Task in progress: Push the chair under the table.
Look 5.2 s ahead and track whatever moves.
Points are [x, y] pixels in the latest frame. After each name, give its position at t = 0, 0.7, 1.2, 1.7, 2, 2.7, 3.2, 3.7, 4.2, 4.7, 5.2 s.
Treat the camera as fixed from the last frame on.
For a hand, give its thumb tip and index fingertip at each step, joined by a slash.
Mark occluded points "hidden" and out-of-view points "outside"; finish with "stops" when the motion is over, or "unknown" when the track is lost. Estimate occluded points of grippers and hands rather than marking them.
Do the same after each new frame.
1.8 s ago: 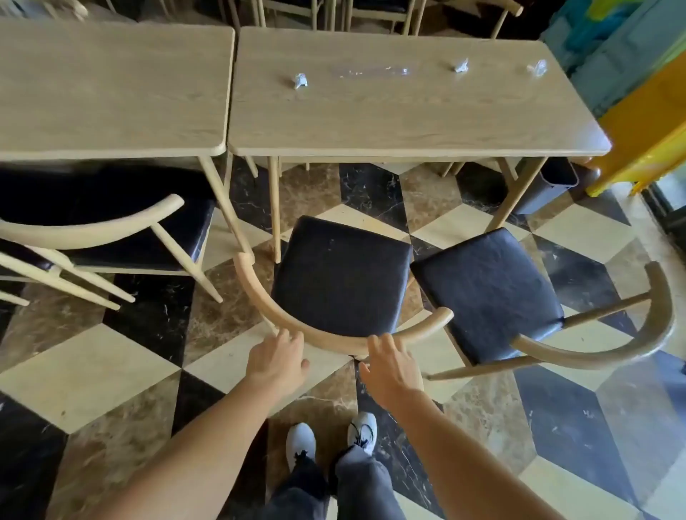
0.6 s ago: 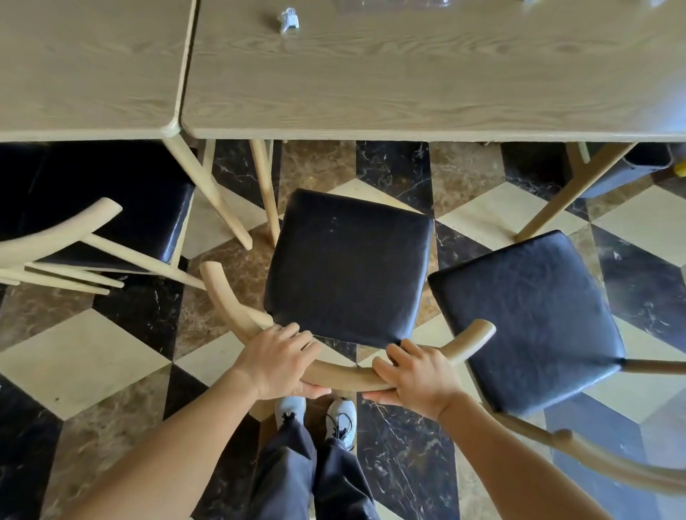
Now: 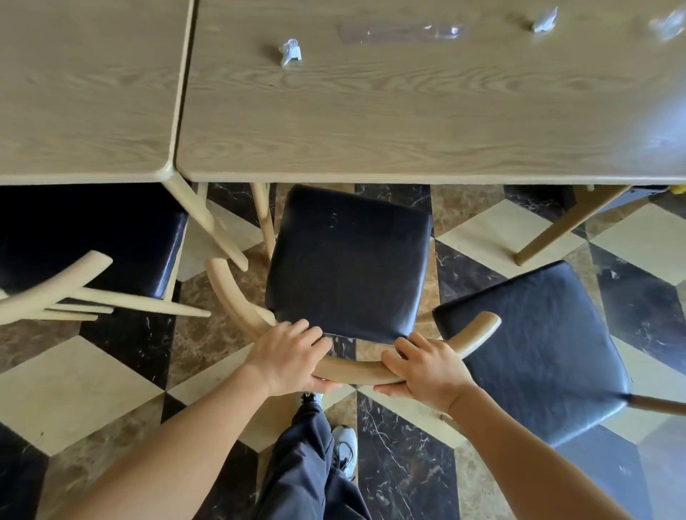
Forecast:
wooden chair with black seat: [348, 268] [354, 247] [353, 238] [351, 241] [351, 244] [343, 223] stops
wooden chair with black seat: [538, 354] [538, 354] [538, 354] [538, 354] [538, 354] [538, 354] [538, 354] [538, 354] [538, 354] [521, 350] [509, 350]
left hand: [338, 377]/[312, 350] [355, 320]/[327, 295] [368, 286]/[339, 268] [366, 282]/[337, 269] [365, 285]/[336, 273] [383, 334]/[367, 318] outside outside outside outside outside
right hand: [375, 380]/[394, 360] [390, 323]/[404, 304] [403, 280]/[416, 266] [399, 284]/[411, 267] [398, 285]/[411, 269] [439, 329]/[431, 307] outside outside outside outside outside

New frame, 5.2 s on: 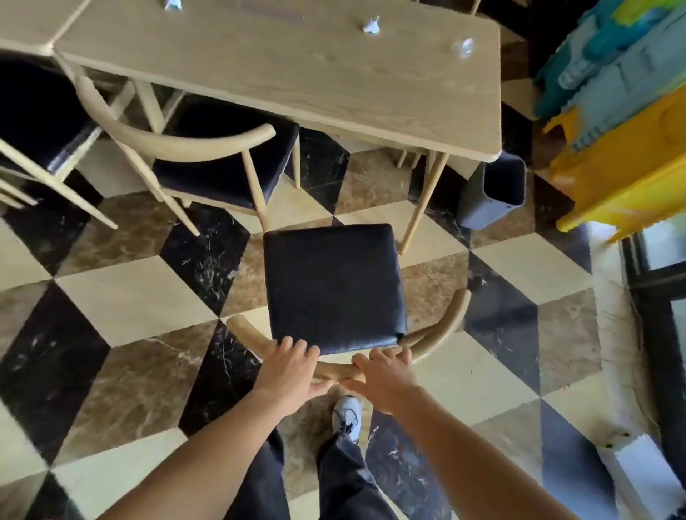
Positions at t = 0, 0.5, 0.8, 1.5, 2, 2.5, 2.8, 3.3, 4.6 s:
wooden chair with black seat: [334, 292] [335, 292] [335, 293] [344, 272] [348, 255] [352, 231] [355, 218] [359, 201] [362, 188]
left hand: [332, 381]/[307, 359] [337, 382]/[308, 363] [337, 379]/[309, 360] [337, 337]/[312, 321] [334, 311]/[309, 294] [333, 268]/[314, 255] [336, 234]/[318, 234] [335, 216]/[319, 211] [335, 191]/[319, 186]
right hand: [342, 380]/[356, 359] [357, 382]/[377, 367] [358, 378]/[381, 360] [354, 343]/[380, 332] [350, 313]/[375, 306] [349, 268]/[374, 267] [348, 247]/[373, 248] [349, 216]/[373, 223] [348, 193]/[374, 200]

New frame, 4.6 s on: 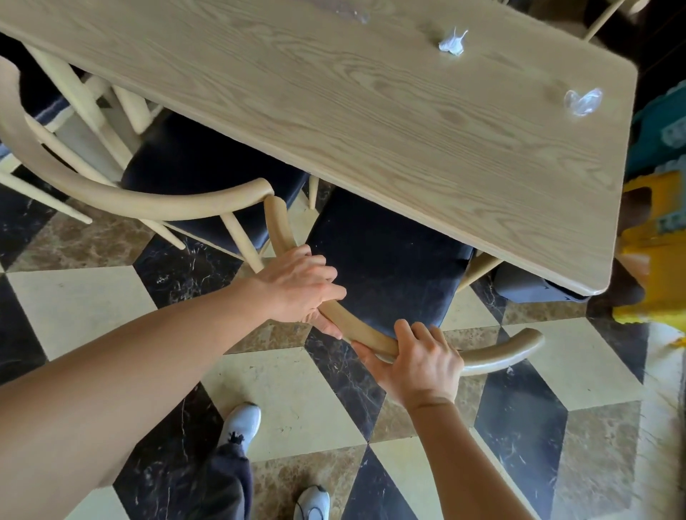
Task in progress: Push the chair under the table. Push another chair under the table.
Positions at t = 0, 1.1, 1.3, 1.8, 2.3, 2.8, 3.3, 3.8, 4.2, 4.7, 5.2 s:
wooden chair with black seat: [386, 268] [378, 267] [383, 271] [403, 269] [403, 269] hidden hidden hidden hidden hidden hidden
left hand: [341, 324]/[321, 296] [341, 327]/[319, 297] [343, 331]/[325, 294] [527, 452]/[507, 444] outside outside outside outside outside outside outside
right hand: [360, 337]/[399, 346] [359, 334]/[396, 343] [358, 341]/[397, 342] outside/[619, 503] outside outside outside outside outside outside outside

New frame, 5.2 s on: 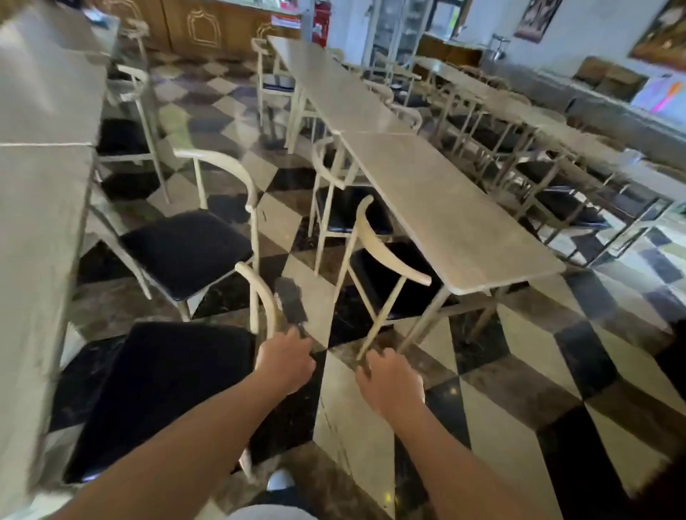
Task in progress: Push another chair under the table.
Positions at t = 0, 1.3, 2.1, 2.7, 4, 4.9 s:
wooden chair with black seat: [161, 388] [194, 372] [182, 377] [163, 372] [129, 380] [128, 372]
left hand: [313, 351]/[307, 347] [272, 340]/[253, 356] [262, 349]/[246, 370] [243, 340]/[229, 359] [174, 333]/[158, 357] [167, 318]/[154, 340]
right hand: [360, 364]/[368, 361] [277, 320]/[268, 318] [265, 319]/[254, 315] [244, 313]/[235, 303] [176, 307]/[166, 301] [166, 294]/[154, 289]

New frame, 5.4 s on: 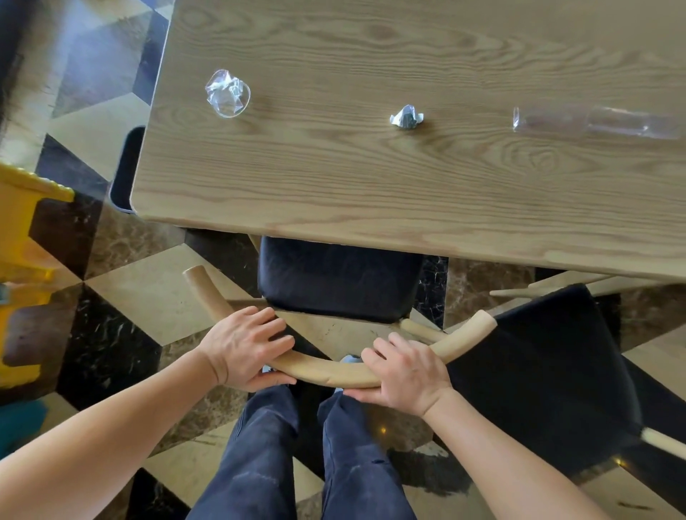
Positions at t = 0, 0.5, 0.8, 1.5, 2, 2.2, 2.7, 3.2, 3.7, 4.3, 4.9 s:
wooden chair with black seat: [339, 281] [338, 273] [337, 268] [340, 257] stops
wooden chair with black seat: [549, 381] [549, 381] [549, 381] [549, 381] [549, 381] [549, 381] [549, 381] [532, 385] [530, 387] [523, 380] [528, 349]
left hand: [298, 372]/[281, 345] [303, 380]/[287, 349] [304, 381]/[295, 353] outside/[412, 487] outside outside outside outside outside outside outside
right hand: [347, 386]/[378, 363] [352, 388]/[381, 354] [387, 404]/[390, 366] outside outside outside outside outside outside outside outside

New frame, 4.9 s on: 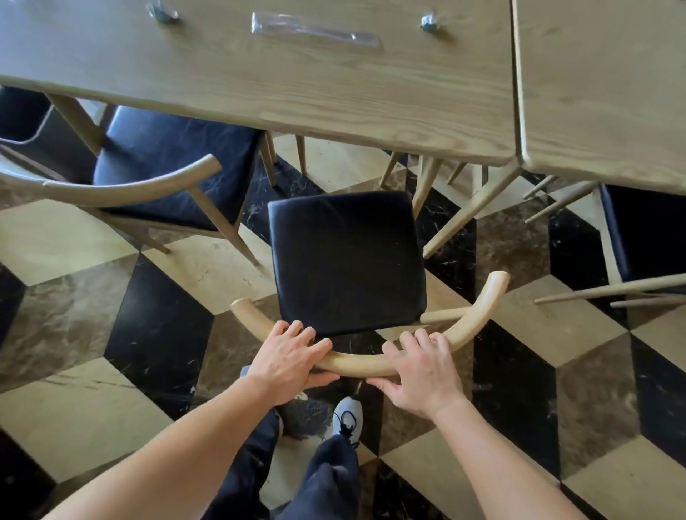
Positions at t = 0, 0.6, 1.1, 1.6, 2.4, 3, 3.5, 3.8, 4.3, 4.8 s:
wooden chair with black seat: [347, 266] [333, 247] [327, 230] [330, 217] [334, 195] [336, 195] [340, 195] [336, 192] [336, 194] [330, 188]
left hand: [336, 371]/[321, 352] [312, 351]/[307, 327] [286, 317]/[277, 294] [293, 308]/[275, 282] [292, 249]/[274, 228] [292, 254]/[276, 231] [297, 255]/[279, 231] [292, 252]/[274, 231] [289, 254]/[278, 232] [255, 213]/[249, 221]
right hand: [372, 376]/[393, 353] [352, 360]/[376, 340] [318, 329]/[344, 315] [343, 315]/[373, 302] [336, 265]/[362, 257] [341, 263]/[365, 254] [349, 265]/[374, 257] [343, 266]/[370, 259] [345, 269]/[365, 254] [372, 225]/[381, 227]

